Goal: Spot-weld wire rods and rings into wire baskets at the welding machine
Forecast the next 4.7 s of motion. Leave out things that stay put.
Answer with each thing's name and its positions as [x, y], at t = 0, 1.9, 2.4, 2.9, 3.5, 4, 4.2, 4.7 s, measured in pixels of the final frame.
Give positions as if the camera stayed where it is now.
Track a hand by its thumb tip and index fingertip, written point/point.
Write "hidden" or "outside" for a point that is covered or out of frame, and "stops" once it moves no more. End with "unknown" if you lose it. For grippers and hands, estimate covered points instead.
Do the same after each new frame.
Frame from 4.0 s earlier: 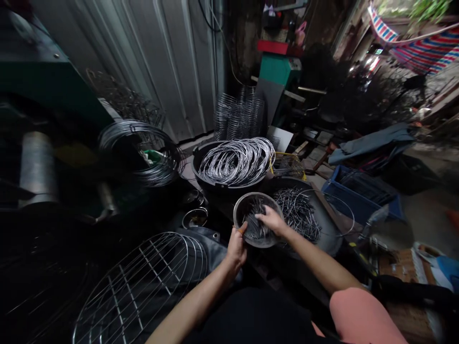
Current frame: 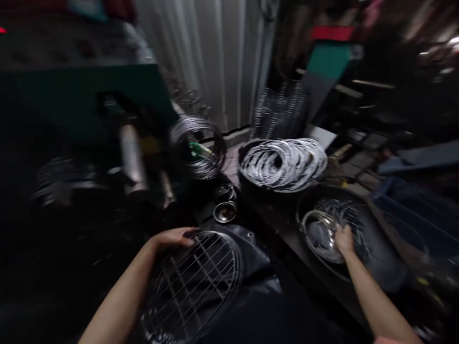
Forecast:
round wire basket: [195, 285] hidden [168, 287] [163, 247] [168, 237] [171, 235] [165, 236] [170, 235]
bunch of short wire rods: hidden [256, 234] [250, 215] [254, 209] [242, 229] [243, 223] [234, 234] [185, 229]
right hand: [336, 224]/[334, 225] [251, 240]/[252, 236] [248, 216]/[247, 215] [250, 200]/[251, 198] [238, 224]/[238, 221] [235, 226]/[235, 223] [230, 237]/[229, 235] [185, 236]/[180, 237]

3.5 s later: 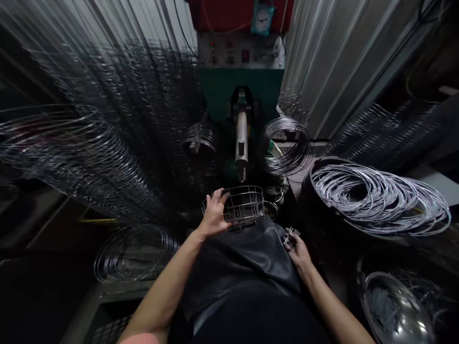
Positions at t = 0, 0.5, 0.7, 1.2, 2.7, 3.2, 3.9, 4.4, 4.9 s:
round wire basket: [237, 207] [238, 207] [235, 206] [237, 207] [241, 200] [236, 190] [236, 188] [234, 188] [232, 188]
bunch of short wire rods: [290, 238] [296, 233] [283, 238] [250, 208] [247, 198] [270, 207] [281, 227] [318, 228] [278, 225]
left hand: [234, 221]/[229, 194] [236, 221]/[231, 194] [234, 219]/[228, 192] [234, 220]/[235, 193] [236, 202]/[232, 179] [235, 192]/[229, 170] [236, 189]/[229, 169] [226, 193]/[214, 172] [194, 231]/[196, 231]
right hand: [289, 231]/[289, 229] [287, 231]/[286, 228] [279, 238]/[277, 236] [249, 214]/[245, 213] [244, 198]/[241, 197] [270, 211]/[266, 204] [278, 228]/[279, 232] [316, 227]/[316, 225] [277, 217]/[277, 215]

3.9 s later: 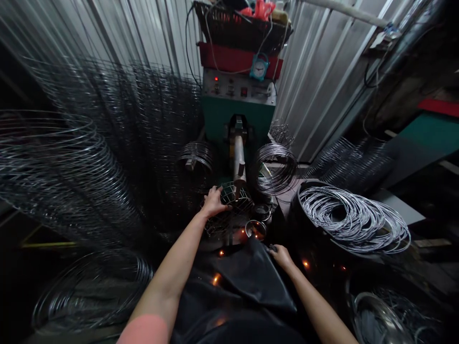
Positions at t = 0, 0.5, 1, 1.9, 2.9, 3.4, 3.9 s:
round wire basket: [229, 207] [228, 207] [225, 207] [228, 203] [232, 225] [237, 219] [235, 217]
bunch of short wire rods: [273, 248] [307, 248] [270, 246] [274, 259] [237, 233] [240, 227] [240, 218]
left hand: [230, 208]/[224, 188] [220, 212]/[209, 190] [180, 255]/[181, 255] [218, 219]/[205, 199] [229, 236]/[225, 210] [230, 230]/[229, 205] [232, 221]/[230, 200]
right hand: [269, 249]/[270, 254] [306, 248]/[306, 245] [270, 238]/[270, 236] [270, 256]/[269, 254] [242, 237]/[231, 228] [243, 230]/[235, 228] [241, 221]/[235, 220]

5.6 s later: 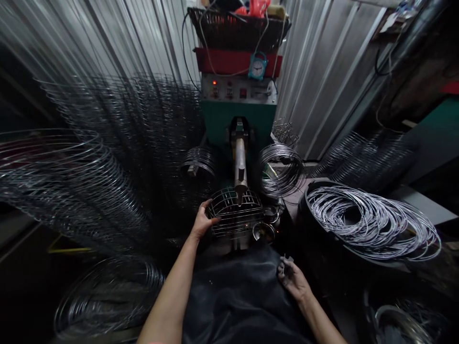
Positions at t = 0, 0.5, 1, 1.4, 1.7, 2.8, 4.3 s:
round wire basket: hidden [234, 210] [242, 237] [239, 232] [240, 229] [237, 214] [231, 218]
bunch of short wire rods: [285, 269] [288, 278] [263, 253] [242, 237] [242, 239] [247, 211] [286, 261]
right hand: [284, 259]/[283, 259] [281, 273]/[279, 272] [259, 266]/[254, 253] [241, 238]/[236, 235] [245, 241]/[236, 236] [245, 216]/[243, 208] [279, 259]/[280, 257]

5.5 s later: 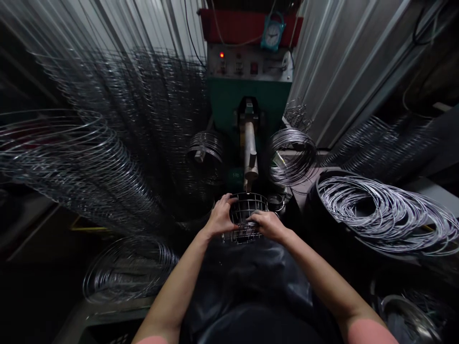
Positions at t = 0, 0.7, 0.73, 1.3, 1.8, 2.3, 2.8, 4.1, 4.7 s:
round wire basket: [244, 217] [246, 210] [246, 210] [242, 198] [243, 200] [240, 195] [239, 212] [244, 212] [244, 205]
bunch of short wire rods: [253, 223] [254, 212] [255, 211] [282, 237] [287, 245] [288, 257] [269, 243] [252, 213] [257, 204]
left hand: [241, 227]/[237, 199] [243, 216]/[239, 191] [243, 214]/[238, 190] [240, 205]/[232, 184] [242, 199]/[231, 181] [235, 215]/[213, 192] [231, 224]/[218, 201] [242, 218]/[240, 194] [245, 207]/[239, 186]
right hand: [255, 226]/[245, 222] [254, 213]/[247, 210] [254, 212]/[247, 208] [276, 231]/[275, 229] [282, 237]/[283, 235] [284, 253]/[283, 251] [265, 252]/[259, 251] [250, 216]/[246, 215] [254, 207]/[253, 200]

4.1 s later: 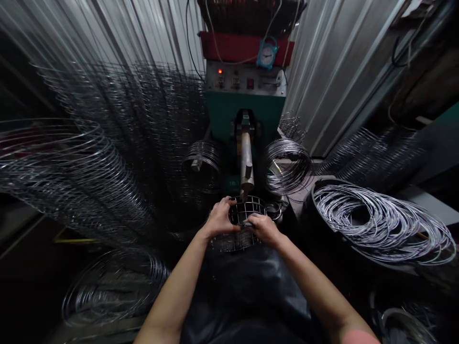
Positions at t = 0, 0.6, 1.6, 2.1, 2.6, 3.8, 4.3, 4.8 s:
round wire basket: [240, 222] [240, 215] [235, 206] [238, 233] [244, 228] [241, 213] [240, 208] [237, 204]
bunch of short wire rods: [248, 223] [253, 214] [288, 253] [253, 243] [250, 236] [254, 223] [274, 247] [291, 246]
left hand: [238, 228]/[236, 203] [241, 217]/[236, 195] [225, 220]/[213, 198] [233, 247]/[230, 218] [239, 240]/[237, 212] [240, 216]/[236, 196] [239, 206]/[232, 189] [226, 222]/[210, 195]
right hand: [246, 226]/[242, 225] [250, 217]/[249, 209] [282, 253]/[281, 250] [253, 252]/[248, 254] [253, 241]/[243, 234] [247, 216]/[242, 214] [272, 248]/[270, 242] [287, 241]/[287, 239]

